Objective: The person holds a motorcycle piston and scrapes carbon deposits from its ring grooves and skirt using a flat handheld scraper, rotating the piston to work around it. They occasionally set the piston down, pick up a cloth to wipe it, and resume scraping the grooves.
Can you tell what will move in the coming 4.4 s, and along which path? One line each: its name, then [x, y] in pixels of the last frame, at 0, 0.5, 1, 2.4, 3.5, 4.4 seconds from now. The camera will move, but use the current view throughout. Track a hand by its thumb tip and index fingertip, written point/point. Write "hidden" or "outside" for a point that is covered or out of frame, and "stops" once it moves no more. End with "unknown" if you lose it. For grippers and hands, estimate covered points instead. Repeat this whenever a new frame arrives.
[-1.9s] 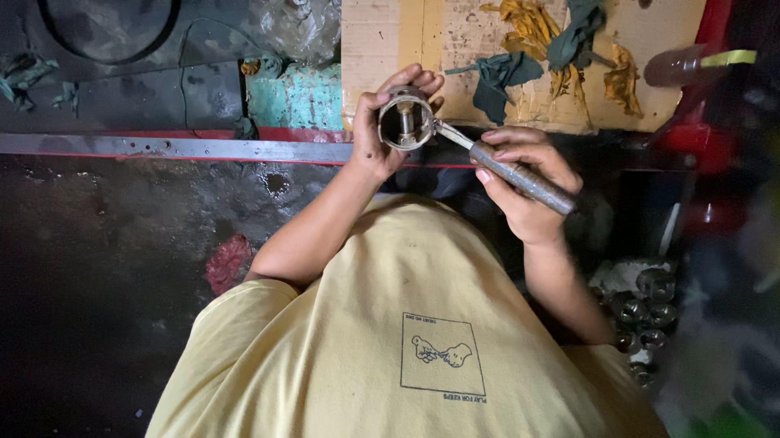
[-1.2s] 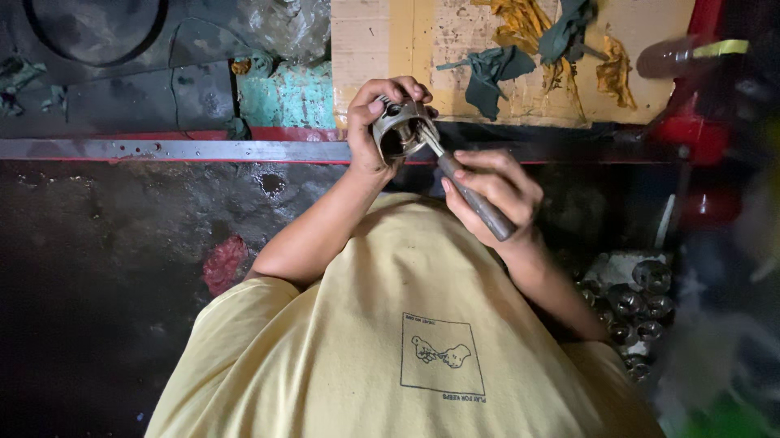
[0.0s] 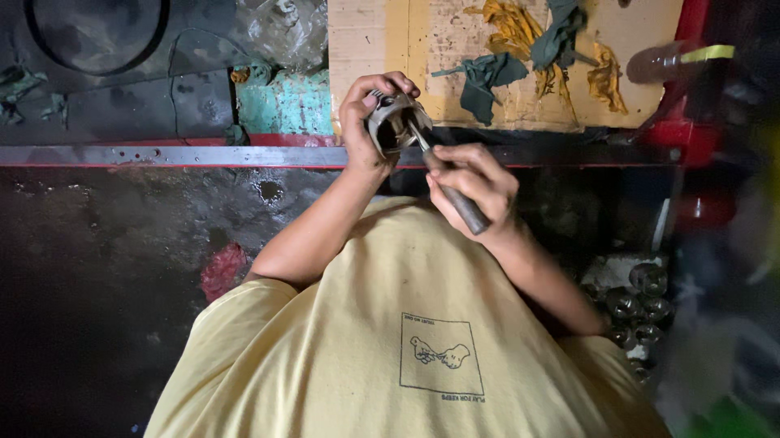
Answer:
silver metal piston: [396, 123] [390, 116] [389, 109] [413, 124] [406, 119] [409, 117]
flat scraper with round metal handle: [448, 180] [441, 186] [455, 180] [463, 181] [468, 177] [458, 173]
left hand: [370, 100]/[387, 91] [361, 93]/[378, 84] [359, 83]/[380, 74] [392, 99]/[411, 92] [386, 95]/[402, 85] [393, 94]/[407, 87]
right hand: [433, 176]/[442, 175] [429, 180]/[435, 182] [435, 170]/[456, 169] [445, 171]/[463, 172] [446, 164]/[465, 167] [439, 162]/[458, 166]

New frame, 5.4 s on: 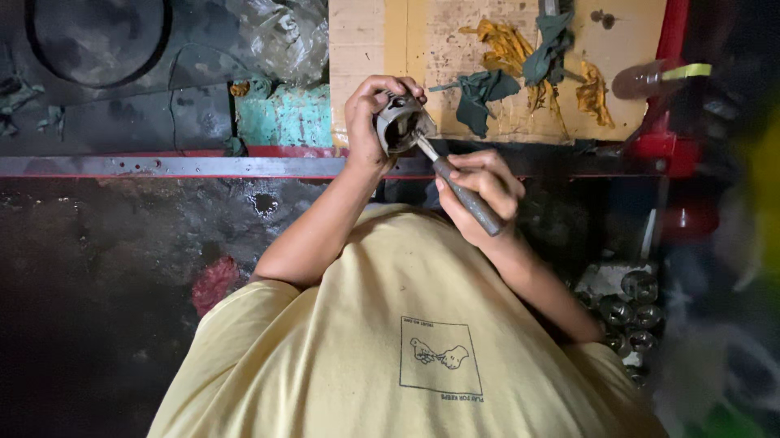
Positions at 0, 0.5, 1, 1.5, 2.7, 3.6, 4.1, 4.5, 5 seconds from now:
silver metal piston: [402, 124] [408, 129] [400, 122] [399, 128] [395, 129] [390, 117] [388, 116] [394, 125] [392, 127]
left hand: [384, 100]/[400, 94] [391, 100]/[411, 96] [381, 94]/[401, 90] [380, 105]/[399, 98] [372, 106]/[390, 99] [363, 91]/[384, 84] [360, 90]/[381, 83] [369, 93]/[389, 89] [368, 104]/[389, 97]
right hand: [440, 174]/[458, 174] [438, 174]/[454, 173] [439, 179]/[453, 181] [436, 173]/[456, 174] [439, 162]/[463, 162] [433, 183]/[440, 186] [430, 187]/[440, 187] [438, 171]/[457, 171] [443, 166]/[466, 167]

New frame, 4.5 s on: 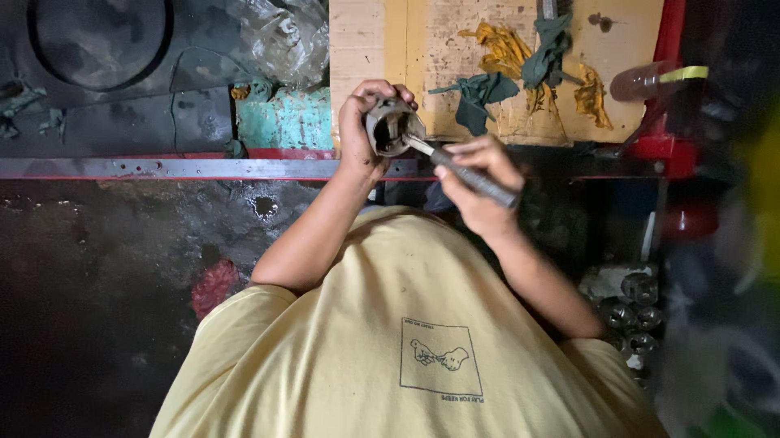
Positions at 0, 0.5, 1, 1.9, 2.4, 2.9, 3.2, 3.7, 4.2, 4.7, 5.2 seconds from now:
silver metal piston: [394, 127] [392, 128] [387, 129] [408, 136] [418, 136] [419, 139] [416, 137] [409, 135] [408, 128] [391, 120] [380, 118]
flat scraper with round metal handle: [462, 172] [463, 178] [522, 177] [491, 199] [463, 189] [492, 174] [490, 163] [472, 173] [469, 158] [460, 161] [444, 153]
left hand: [369, 95]/[389, 92] [368, 106]/[389, 99] [355, 105]/[382, 96] [383, 117]/[402, 101] [397, 122]/[413, 106] [399, 125]/[419, 113] [396, 121]/[418, 111] [390, 115]/[415, 107] [380, 108]/[404, 99] [364, 100]/[388, 87] [354, 100]/[377, 86]
right hand: [438, 172]/[457, 172] [443, 167]/[465, 168] [494, 178]/[530, 164] [464, 183]/[487, 183] [440, 171]/[455, 171] [464, 158]/[482, 161] [459, 153]/[477, 154] [449, 156]/[466, 160] [442, 148]/[460, 151] [437, 145]/[455, 147] [421, 141]/[439, 143]

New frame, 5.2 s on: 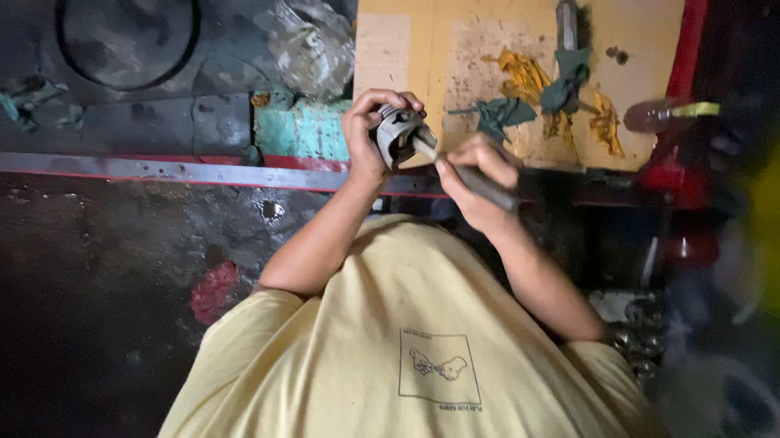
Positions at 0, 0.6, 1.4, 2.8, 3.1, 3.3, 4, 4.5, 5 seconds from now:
silver metal piston: [401, 135] [391, 141] [397, 144] [427, 159] [426, 155] [425, 156] [430, 154] [436, 155] [425, 148]
flat scraper with round metal handle: [463, 174] [462, 176] [459, 205] [479, 194] [481, 193] [477, 196] [489, 195] [486, 192] [481, 199]
left hand: [377, 117]/[400, 105] [362, 122]/[385, 112] [370, 118]/[395, 112] [405, 141]/[428, 133] [404, 137]/[425, 129] [406, 140]/[427, 130] [413, 136]/[436, 128] [414, 137]/[437, 128] [408, 131]/[430, 124]
right hand: [441, 161]/[459, 164] [439, 167]/[457, 170] [436, 187]/[453, 192] [453, 173]/[471, 180] [456, 173]/[473, 180] [454, 177]/[470, 184] [465, 176]/[481, 181] [464, 172]/[482, 179] [456, 182]/[476, 189]

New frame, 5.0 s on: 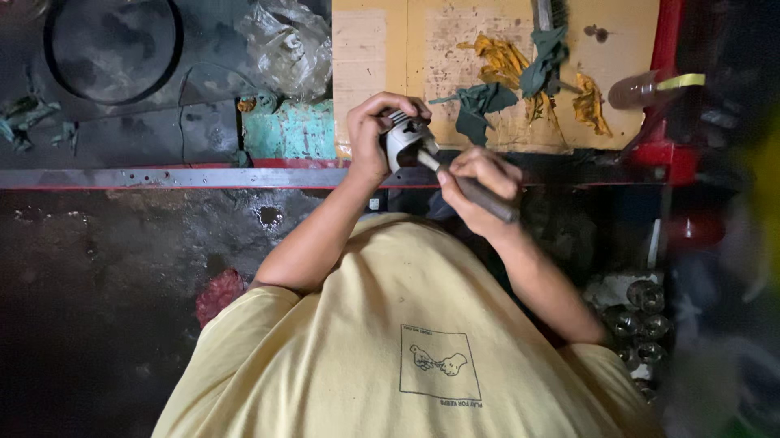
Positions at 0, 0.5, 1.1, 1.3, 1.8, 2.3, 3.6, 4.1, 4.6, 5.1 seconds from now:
silver metal piston: [407, 139] [406, 136] [410, 146] [421, 150] [415, 141] [421, 148] [415, 143] [413, 143] [411, 144] [421, 148]
flat scraper with round metal handle: [464, 185] [481, 178] [470, 186] [467, 188] [474, 185] [472, 187] [469, 184] [478, 179] [472, 190] [474, 187]
left hand: [388, 122]/[411, 114] [385, 116]/[409, 111] [388, 119]/[416, 120] [400, 126]/[424, 123] [397, 122]/[421, 117] [399, 120]/[424, 120] [393, 121]/[418, 115] [393, 123]/[417, 115] [389, 123]/[413, 114] [397, 130]/[420, 119]
right hand: [439, 170]/[458, 175] [453, 163]/[470, 168] stops

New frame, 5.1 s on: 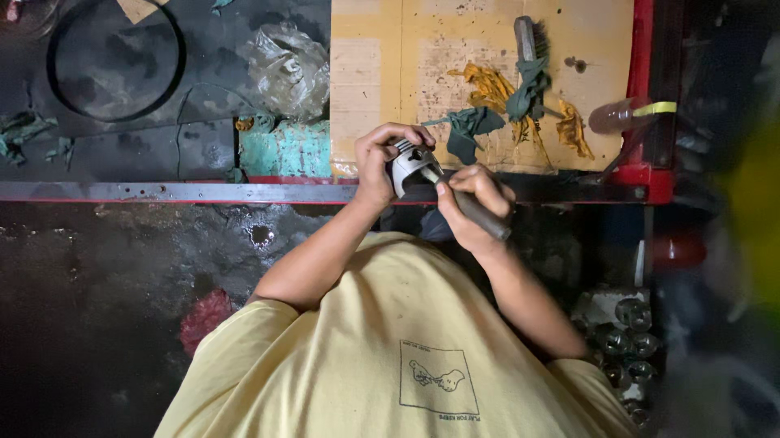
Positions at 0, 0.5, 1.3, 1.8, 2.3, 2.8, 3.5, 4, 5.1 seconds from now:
flat scraper with round metal handle: [464, 203] [473, 209] [464, 212] [473, 207] [473, 213] [467, 209] [475, 201] [465, 205] [510, 201]
left hand: [390, 149]/[413, 140] [393, 148]/[416, 143] [394, 145]/[419, 140] [390, 141]/[414, 133] [395, 138]/[420, 132] [393, 138]/[418, 131] [389, 128]/[417, 128] [398, 128]/[424, 128] [395, 122]/[424, 112]
right hand: [443, 185]/[460, 190] [447, 189]/[466, 194] [446, 191]/[463, 199] [448, 189]/[467, 195] [452, 189]/[472, 197] [447, 187]/[466, 193] [450, 184]/[466, 188] [447, 191]/[464, 196] [481, 197]/[508, 185]

